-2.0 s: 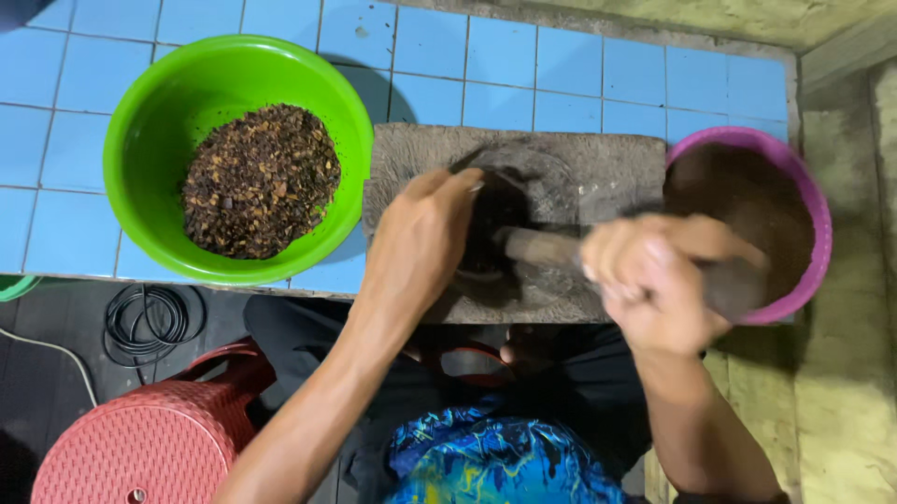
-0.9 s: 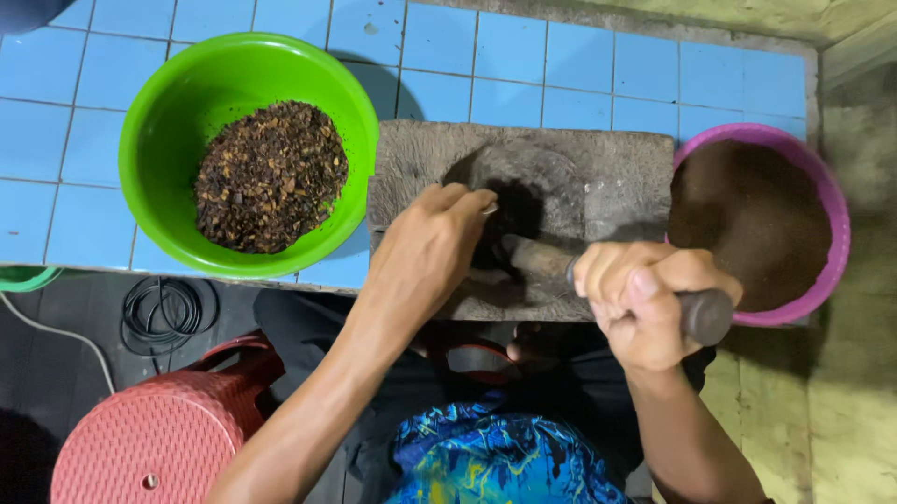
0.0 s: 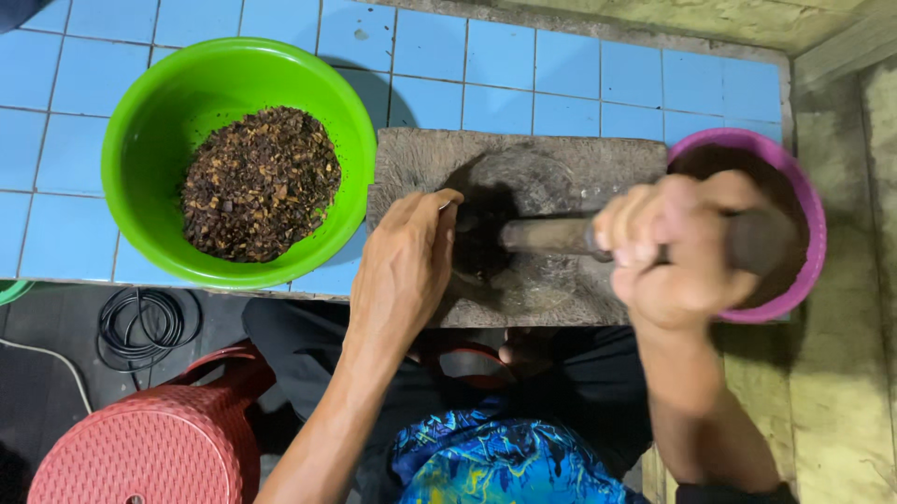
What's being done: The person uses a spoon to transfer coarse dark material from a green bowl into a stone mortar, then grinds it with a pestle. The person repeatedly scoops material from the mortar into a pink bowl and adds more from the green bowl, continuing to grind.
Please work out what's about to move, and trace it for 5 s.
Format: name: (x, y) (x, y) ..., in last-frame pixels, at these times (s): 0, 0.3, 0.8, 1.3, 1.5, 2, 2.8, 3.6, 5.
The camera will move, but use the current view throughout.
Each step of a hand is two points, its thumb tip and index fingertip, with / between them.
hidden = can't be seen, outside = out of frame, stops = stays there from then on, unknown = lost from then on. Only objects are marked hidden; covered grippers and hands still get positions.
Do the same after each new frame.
pestle: (617, 237) (558, 220) (613, 242) (591, 251) (639, 246) (599, 250) (631, 248) (655, 303) (570, 231)
metal spoon: (446, 206) (441, 202) (419, 202) (433, 203) (438, 204) (433, 208) (432, 203) (468, 222) (439, 201)
left hand: (450, 213)/(457, 204) (449, 207)/(455, 196) (429, 208)/(441, 189) (436, 213)/(447, 197) (438, 212)/(452, 196) (437, 214)/(450, 199) (435, 212)/(446, 198) (472, 230)/(480, 212) (448, 207)/(456, 193)
right hand: (670, 203)/(663, 241) (560, 175)/(571, 218) (695, 208)/(674, 261) (643, 215)/(638, 261) (680, 255)/(724, 268) (651, 203)/(647, 247) (737, 233)/(708, 273) (706, 323)/(742, 337) (598, 186)/(613, 233)

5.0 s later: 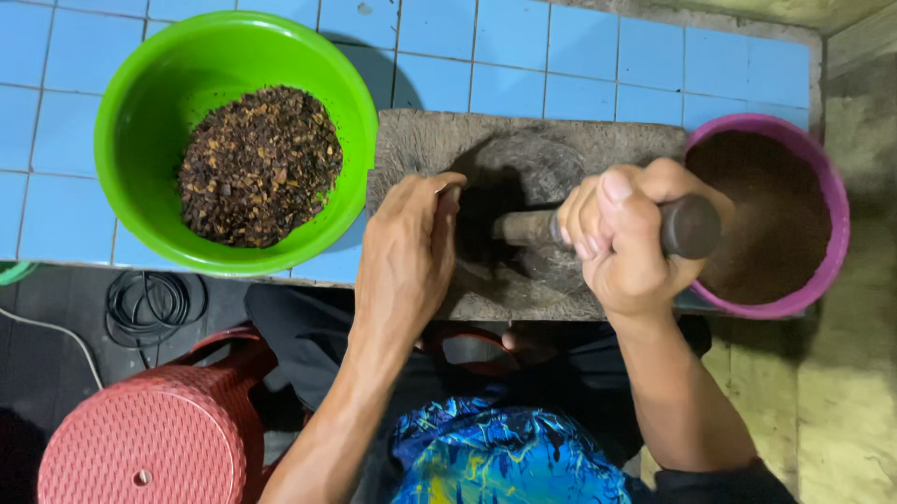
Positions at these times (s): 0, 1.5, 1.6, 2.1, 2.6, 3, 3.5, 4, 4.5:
pestle: (582, 227) (590, 237) (605, 251) (584, 272) (569, 222) (625, 254) (617, 276) (654, 251) (628, 256)
metal spoon: (443, 190) (454, 194) (453, 197) (451, 200) (443, 194) (445, 199) (464, 196) (493, 195) (492, 193)
left hand: (452, 196)/(461, 182) (456, 195)/(466, 179) (456, 199)/(464, 179) (456, 202)/(465, 182) (452, 191)/(461, 171) (453, 198)/(461, 178) (468, 197)/(479, 173) (482, 198)/(505, 176) (494, 194)/(504, 176)
right hand: (614, 179)/(628, 230) (633, 201)/(637, 255) (665, 220)/(657, 267) (628, 257)/(624, 299) (587, 181)/(597, 224) (710, 228)/(681, 276) (677, 275)/(657, 316) (788, 247)/(744, 274) (754, 284)/(707, 294)

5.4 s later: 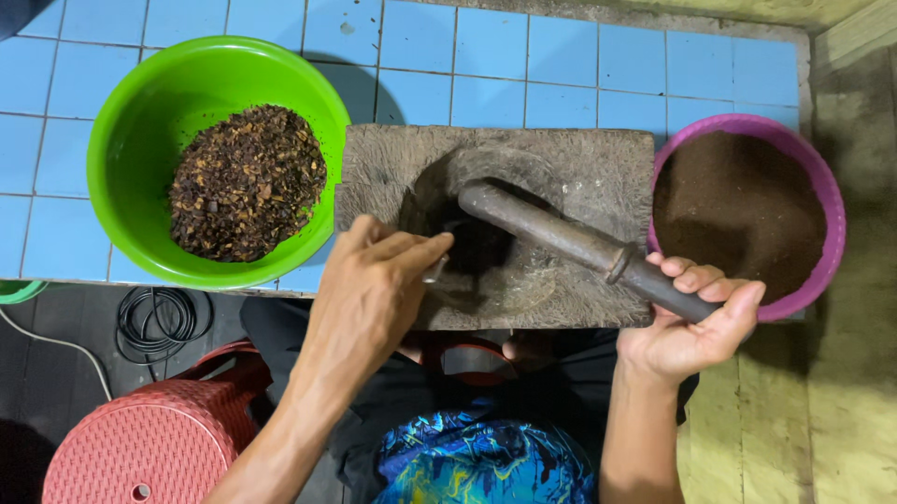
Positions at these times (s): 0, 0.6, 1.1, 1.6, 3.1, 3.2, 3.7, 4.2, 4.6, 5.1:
pestle: (591, 249) (595, 258) (591, 260) (595, 262) (579, 249) (574, 239) (649, 224) (584, 276) (557, 221) (558, 226)
metal spoon: (436, 267) (440, 270) (452, 262) (453, 267) (449, 270) (449, 270) (443, 241) (431, 228) (424, 208) (421, 215)
left hand: (429, 262)/(450, 234) (454, 259)/(461, 249) (463, 250)/(465, 248) (452, 260)/(470, 249) (454, 263)/(467, 256) (454, 264)/(467, 252) (451, 238)/(457, 220) (439, 224)/(449, 216) (423, 208)/(431, 202) (423, 216)/(439, 206)
right hand: (758, 293)/(707, 299) (733, 296)/(705, 304) (756, 325)/(720, 301) (744, 336)/(730, 309) (669, 266)/(715, 241) (642, 240)/(658, 220) (850, 185)/(793, 244) (634, 255)/(647, 304) (603, 177)/(578, 180) (614, 165)/(612, 228)

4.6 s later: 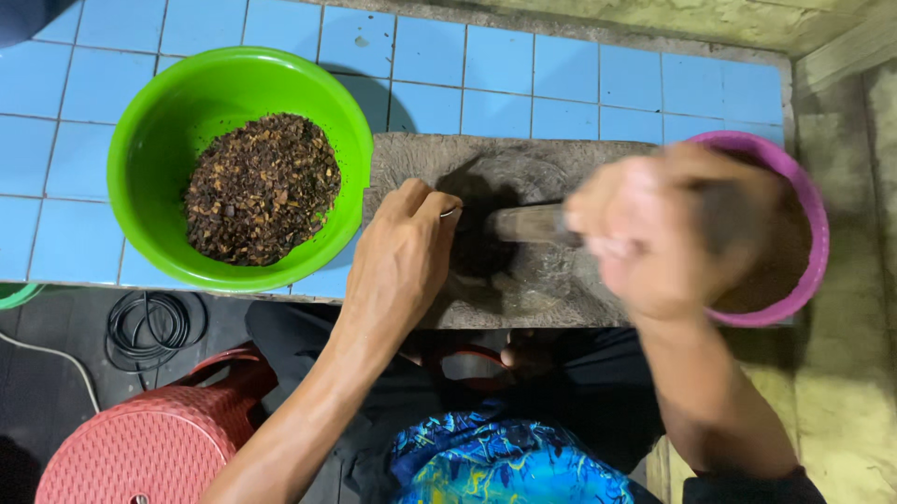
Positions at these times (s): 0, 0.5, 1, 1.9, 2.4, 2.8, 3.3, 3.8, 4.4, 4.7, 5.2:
pestle: (596, 223) (586, 229) (557, 214) (577, 242) (566, 239) (656, 301) (633, 270) (564, 237) (547, 232) (583, 259) (572, 254)
metal spoon: (450, 213) (447, 220) (441, 214) (447, 223) (453, 228) (491, 238) (475, 233) (451, 217) (450, 216) (453, 220) (472, 223)
left hand: (449, 213)/(456, 207) (451, 220)/(464, 212) (451, 216)/(459, 208) (452, 219)/(465, 203) (453, 222)/(471, 203) (489, 233)/(502, 224) (468, 224)/(490, 206) (456, 210)/(470, 191) (454, 209)/(470, 190) (458, 214)/(470, 196) (465, 215)/(483, 200)
right hand: (639, 183)/(617, 186) (640, 174)/(636, 231) (560, 176)/(579, 191) (609, 194)/(619, 241) (588, 195)/(602, 232) (722, 303)/(730, 336) (694, 253)/(700, 275) (582, 191)/(595, 237) (554, 189)/(578, 225) (668, 239)/(635, 264) (602, 220)/(600, 278)

